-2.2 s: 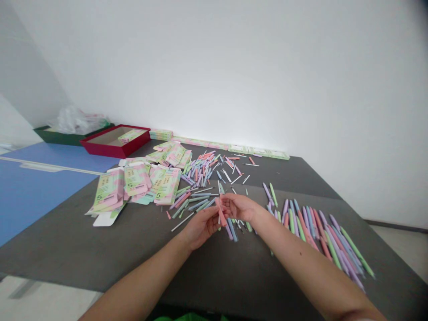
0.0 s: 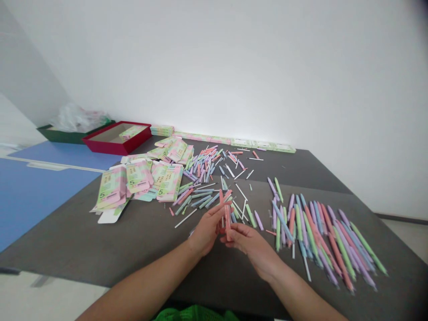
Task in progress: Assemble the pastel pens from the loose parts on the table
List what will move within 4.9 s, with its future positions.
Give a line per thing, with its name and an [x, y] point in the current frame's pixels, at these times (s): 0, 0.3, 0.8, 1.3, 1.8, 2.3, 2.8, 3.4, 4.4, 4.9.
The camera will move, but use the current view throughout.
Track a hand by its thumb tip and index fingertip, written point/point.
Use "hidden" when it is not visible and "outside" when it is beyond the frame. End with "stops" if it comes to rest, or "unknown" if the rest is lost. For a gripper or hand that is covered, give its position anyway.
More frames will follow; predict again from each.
pink pen barrel: [227, 223] [228, 224] [261, 210] [279, 202] [289, 197] [301, 210] [292, 217] [307, 230] [272, 222] [267, 201]
pink pen grip with refill: [221, 201] [222, 200] [241, 247] [237, 244] hidden hidden hidden hidden hidden [232, 244]
small pink clicker piece: [271, 233] [271, 233] [271, 233] [271, 233] [271, 233] [274, 230] [278, 227] [277, 238] [251, 241] hidden
left hand: [225, 208]/[231, 203] [226, 208]/[232, 204] [230, 261]/[237, 266] [232, 260]/[237, 258] [262, 235]/[262, 233] [276, 230]/[270, 230] [282, 234]/[282, 223] [282, 229]/[278, 226] [254, 235]/[252, 234] [234, 188]/[234, 189]
right hand: [229, 232]/[223, 234] [231, 231]/[227, 234] [262, 217]/[256, 220] [278, 210]/[272, 213] [287, 205]/[280, 205] [301, 218]/[292, 219] [295, 226]/[289, 219] [307, 228]/[306, 225] [272, 224]/[268, 232] [259, 205]/[256, 204]

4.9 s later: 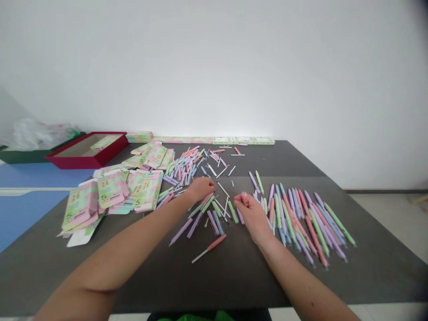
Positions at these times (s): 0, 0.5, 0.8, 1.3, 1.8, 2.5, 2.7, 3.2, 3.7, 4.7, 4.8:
pink pen barrel: [243, 196] [249, 199] [254, 199] [252, 204] [247, 208] [245, 207] [243, 207] [237, 206] [245, 208] [240, 206] [241, 204]
right hand: [236, 201]/[234, 201] [242, 202]/[240, 202] [245, 198]/[240, 201] [238, 205]/[237, 212] [235, 209]/[237, 216] [234, 208]/[238, 217] [233, 209]/[238, 218] [236, 207]/[233, 213] [249, 194]/[239, 204] [245, 198]/[241, 201] [246, 198]/[242, 202]

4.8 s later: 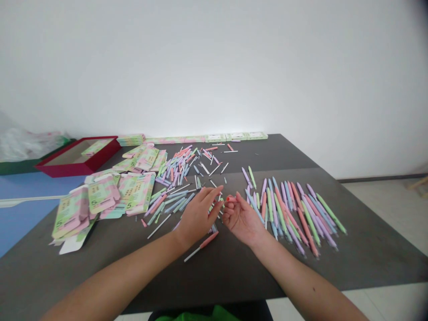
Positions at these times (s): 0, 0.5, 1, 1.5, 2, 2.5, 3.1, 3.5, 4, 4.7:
pink pen barrel: [230, 201] [223, 203] [225, 211] [229, 208] [217, 214] stops
pink pen grip with refill: [206, 243] [206, 243] [210, 240] [203, 209] [190, 194] [201, 200] [203, 204] stops
left hand: [222, 205]/[225, 189] [217, 200]/[219, 200] [210, 239]/[203, 241] [207, 210]/[206, 215] [194, 194]/[194, 196] [209, 204]/[212, 208] [209, 206]/[215, 210] stops
right hand: [235, 194]/[231, 198] [232, 198]/[229, 190] [223, 203]/[218, 208] [227, 202]/[225, 205] [215, 215]/[216, 220] [218, 210]/[214, 220] [216, 212]/[215, 226] [218, 212]/[214, 221] [214, 216]/[215, 214] [213, 220]/[214, 217]

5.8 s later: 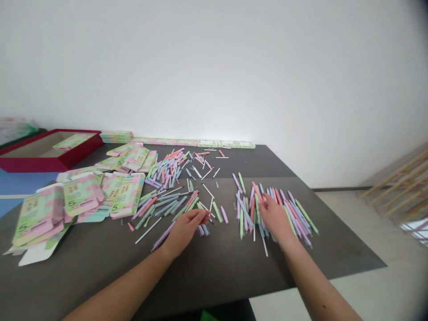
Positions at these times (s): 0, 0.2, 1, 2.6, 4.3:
pink pen grip with refill: [256, 189] [260, 200] hidden hidden hidden
left hand: [207, 212]/[211, 215] [207, 213]/[212, 217] [173, 204]/[177, 196] [179, 210]/[186, 204] [178, 210]/[185, 204]
right hand: [258, 204]/[258, 196] [264, 210]/[265, 204] [224, 215]/[227, 206] [224, 178]/[221, 171] [195, 170]/[197, 165]

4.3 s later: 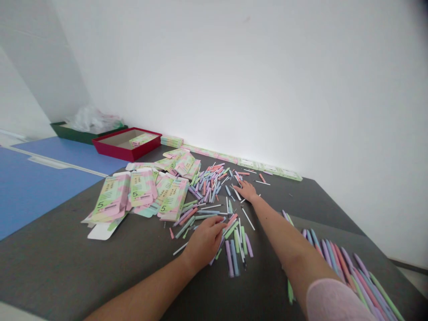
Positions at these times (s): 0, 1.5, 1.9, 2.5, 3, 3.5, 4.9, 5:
blue pen grip: hidden [211, 206] [220, 218] [210, 211] [214, 213] [215, 213] [258, 212] [258, 214]
white pen refill: hidden hidden hidden hidden hidden [247, 223] [335, 246] [335, 244]
left hand: [222, 231]/[230, 227] [209, 211]/[212, 208] [221, 217]/[223, 219] [210, 207]/[208, 211] [211, 209]/[212, 211] [211, 210]/[212, 213] [260, 217]/[259, 217] [260, 218]/[259, 219]
right hand: [235, 188]/[237, 183] [213, 203]/[215, 205] [221, 214]/[219, 226] [242, 223]/[243, 226] [244, 224]/[244, 226] [246, 217]/[247, 223] [347, 254]/[337, 248] [347, 253]/[336, 248]

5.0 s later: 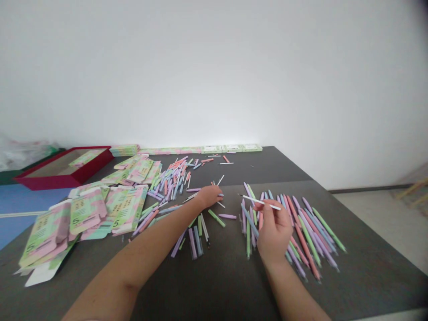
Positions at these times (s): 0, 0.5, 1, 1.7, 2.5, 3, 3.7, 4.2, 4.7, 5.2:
blue pen grip: [220, 195] [221, 190] [219, 195] [214, 205] [212, 203] [205, 202] [207, 202] [214, 214] [186, 221] [176, 215]
white pen refill: [261, 202] [261, 201] [263, 201] [254, 207] [247, 205] [241, 204] [231, 208] [228, 218] [200, 225] [187, 216]
left hand: [223, 199]/[222, 199] [222, 193]/[221, 193] [223, 190]/[223, 192] [224, 207]/[224, 211] [222, 205]/[221, 207] [203, 192]/[211, 192] [202, 195]/[206, 195] [205, 207]/[209, 206] [181, 216]/[186, 216] [173, 212]/[178, 210]
right hand: [269, 206]/[263, 204] [270, 205]/[264, 202] [270, 204]/[265, 201] [264, 208]/[257, 209] [255, 205]/[250, 205] [249, 205]/[247, 204] [241, 210]/[238, 208] [225, 218]/[222, 214] [200, 230]/[200, 220] [182, 220]/[182, 218]

